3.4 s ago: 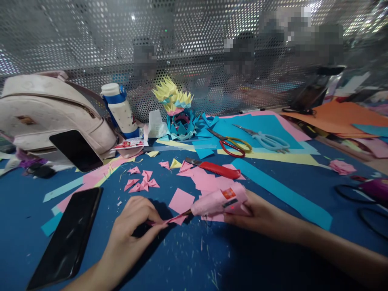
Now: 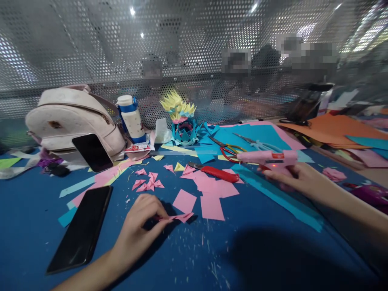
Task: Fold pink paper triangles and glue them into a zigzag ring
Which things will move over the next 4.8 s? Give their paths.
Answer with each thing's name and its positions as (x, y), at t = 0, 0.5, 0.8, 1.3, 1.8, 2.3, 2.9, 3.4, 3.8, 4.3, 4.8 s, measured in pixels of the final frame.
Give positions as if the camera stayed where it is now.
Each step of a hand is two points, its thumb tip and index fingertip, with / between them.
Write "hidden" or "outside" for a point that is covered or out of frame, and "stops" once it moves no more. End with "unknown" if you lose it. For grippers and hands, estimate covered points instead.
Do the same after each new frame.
pink hot glue gun: (274, 159) (291, 173) (293, 174) stops
zigzag strip of pink paper triangles: (174, 217) (174, 216) (175, 217) (177, 225) (176, 228) (176, 227) (178, 220) (185, 207) stops
folded pink paper triangle: (159, 184) (159, 184) (159, 184) (159, 184) (158, 186) (174, 182) (203, 199) (206, 201) (208, 201) stops
left hand: (171, 215)/(167, 222) (171, 213)/(168, 221) (170, 214)/(167, 222) (174, 223)/(169, 230) (173, 223)/(167, 233) (174, 224)/(169, 232) (174, 217)/(170, 224) (182, 204)/(179, 210) stops
right hand: (266, 173)/(269, 177) (285, 185)/(283, 183) (304, 183)/(307, 176) (215, 186)/(214, 189) (157, 186)/(159, 185) (176, 185)/(177, 182) (204, 201)/(209, 195) (207, 197)/(209, 194) (207, 195)/(207, 197) (208, 195)/(210, 200) (208, 204)/(211, 196)

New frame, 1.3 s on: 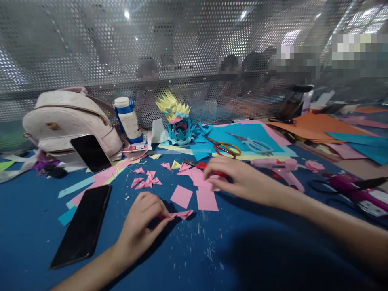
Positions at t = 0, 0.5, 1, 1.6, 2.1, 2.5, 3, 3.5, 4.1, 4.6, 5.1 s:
zigzag strip of pink paper triangles: (175, 215) (174, 218) (175, 217) (176, 210) (182, 199) (181, 199) (181, 199) (181, 200) (183, 203) stops
folded pink paper triangle: (157, 181) (157, 182) (172, 177) (199, 190) (201, 193) (203, 193) (205, 195) (203, 195) (201, 200) (201, 201) (199, 205)
left hand: (173, 213)/(168, 220) (171, 214)/(166, 222) (172, 214)/(168, 221) (172, 208)/(169, 215) (180, 196)/(177, 202) (178, 197)/(175, 202) (177, 196)/(175, 203) (178, 198)/(176, 203) (180, 200)/(178, 207) (179, 198)/(177, 205) (178, 197)/(177, 205)
right hand: (209, 178)/(208, 181) (156, 183)/(157, 182) (173, 180)/(174, 178) (199, 192)/(204, 187) (202, 189)/(204, 187) (202, 187)/(202, 189) (203, 187)/(205, 192) (203, 195)/(206, 189) (202, 197)/(203, 198) (201, 198)/(205, 199) (200, 202)/(204, 203)

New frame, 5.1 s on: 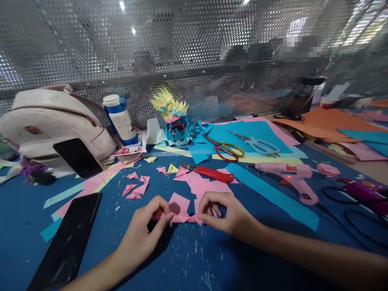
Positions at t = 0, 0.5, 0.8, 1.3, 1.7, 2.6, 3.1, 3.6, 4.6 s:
zigzag strip of pink paper triangles: (176, 217) (176, 219) (176, 219) (176, 219) (180, 233) (189, 238) stops
folded pink paper triangle: (195, 219) (194, 221) (193, 222) (193, 222) (198, 236) (195, 238) (195, 238) (195, 236) (199, 238)
left hand: (171, 211)/(170, 220) (172, 212)/(170, 221) (172, 212)/(170, 221) (173, 212)/(170, 220) (174, 227)/(172, 235) (187, 231)/(187, 238) (187, 234)/(187, 242) (186, 233)/(182, 246) (187, 233)/(183, 245)
right hand: (197, 216)/(201, 217) (195, 218)/(198, 218) (194, 218)/(198, 220) (194, 220)/(196, 221) (198, 231)/(195, 229) (197, 243)/(202, 242) (198, 245)/(201, 242) (199, 242)/(200, 242) (199, 255)/(196, 232)

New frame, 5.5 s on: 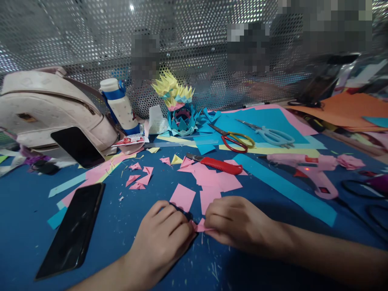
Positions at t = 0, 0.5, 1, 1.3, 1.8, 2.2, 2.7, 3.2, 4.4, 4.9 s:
zigzag strip of pink paper triangles: (195, 226) (193, 228) (193, 228) (193, 229) (193, 230) (197, 233) (198, 231) (199, 230) (193, 240) (192, 239)
left hand: (195, 225)/(195, 229) (192, 227)/(191, 236) (191, 230)/(190, 235) (192, 230)/(193, 231) (189, 227)/(192, 231) (197, 248)/(200, 239) (204, 264)/(200, 236) (203, 263)/(199, 236) (184, 231)/(188, 231) (191, 229)/(195, 222)
right hand: (208, 226)/(209, 229) (213, 230)/(208, 234) (212, 229)/(206, 234) (210, 235)/(206, 230) (207, 235)/(205, 228) (212, 231)/(208, 233) (208, 234)/(213, 233) (210, 226)/(208, 229) (207, 233)/(208, 231) (212, 219)/(211, 222)

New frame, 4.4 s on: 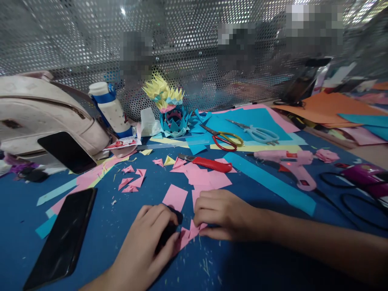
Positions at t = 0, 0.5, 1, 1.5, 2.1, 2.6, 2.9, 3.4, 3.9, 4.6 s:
pink hot glue gun: (290, 160) (290, 160) (290, 160) (290, 160) (290, 160) (290, 160) (290, 160) (290, 160) (290, 151) (213, 171)
zigzag strip of pink paper triangles: (184, 238) (182, 236) (176, 260) (178, 253) (178, 225) (175, 227) (176, 227) (174, 221) (173, 221) (162, 207)
folded pink paper triangle: (196, 228) (196, 224) (195, 231) (197, 236) (190, 221) (187, 224) (188, 228) (190, 220) (189, 220) (177, 202)
left hand: (176, 229)/(179, 230) (181, 226)/(186, 219) (193, 240)/(187, 232) (188, 241)/(182, 241) (178, 226)/(176, 223) (173, 223)/(173, 229) (172, 222)/(173, 229) (168, 218)/(169, 225) (168, 217)/(169, 225) (162, 203)/(163, 208)
right hand: (198, 230)/(199, 228) (202, 215)/(201, 219) (203, 230)/(199, 229) (209, 250)/(201, 241) (201, 215)/(196, 220) (199, 229)/(190, 224) (232, 238)/(225, 233) (319, 187)/(313, 178) (289, 166)/(284, 162) (218, 182)/(229, 195)

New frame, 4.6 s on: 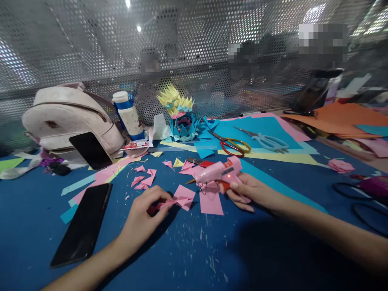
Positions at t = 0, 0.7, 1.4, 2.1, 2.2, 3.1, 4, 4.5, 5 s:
right hand: (226, 182)/(236, 197) (229, 192)/(233, 206) (228, 189)/(241, 208) (228, 189)/(244, 207) (228, 189)/(244, 207) (230, 187)/(241, 204) stops

